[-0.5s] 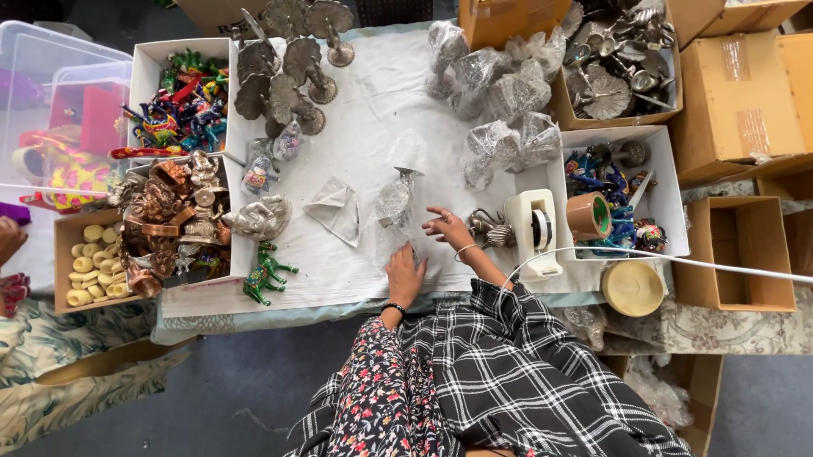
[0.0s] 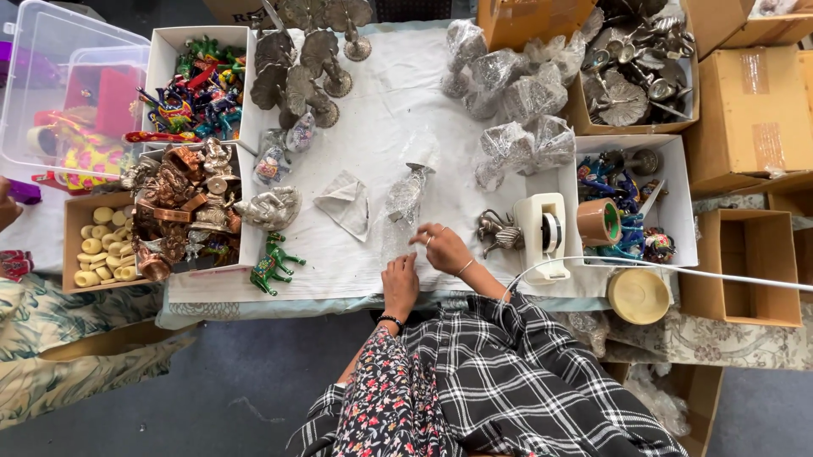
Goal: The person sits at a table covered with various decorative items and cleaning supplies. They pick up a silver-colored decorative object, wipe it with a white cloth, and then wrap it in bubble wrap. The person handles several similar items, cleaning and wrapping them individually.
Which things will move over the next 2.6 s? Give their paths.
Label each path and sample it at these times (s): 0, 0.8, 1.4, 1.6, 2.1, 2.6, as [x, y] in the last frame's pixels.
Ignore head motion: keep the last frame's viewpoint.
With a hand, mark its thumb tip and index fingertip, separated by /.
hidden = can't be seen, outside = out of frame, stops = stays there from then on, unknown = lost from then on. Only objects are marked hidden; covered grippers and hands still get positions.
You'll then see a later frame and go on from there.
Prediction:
left hand: [415, 271]/[414, 252] [364, 225]/[360, 210] [368, 227]/[357, 220] [369, 224]/[358, 217] [375, 229]/[379, 222] [369, 205]/[378, 215]
right hand: [427, 249]/[411, 242] [399, 268]/[384, 265] [396, 272]/[384, 266] [405, 258]/[388, 241] [381, 256]/[374, 250] [376, 199]/[381, 195]

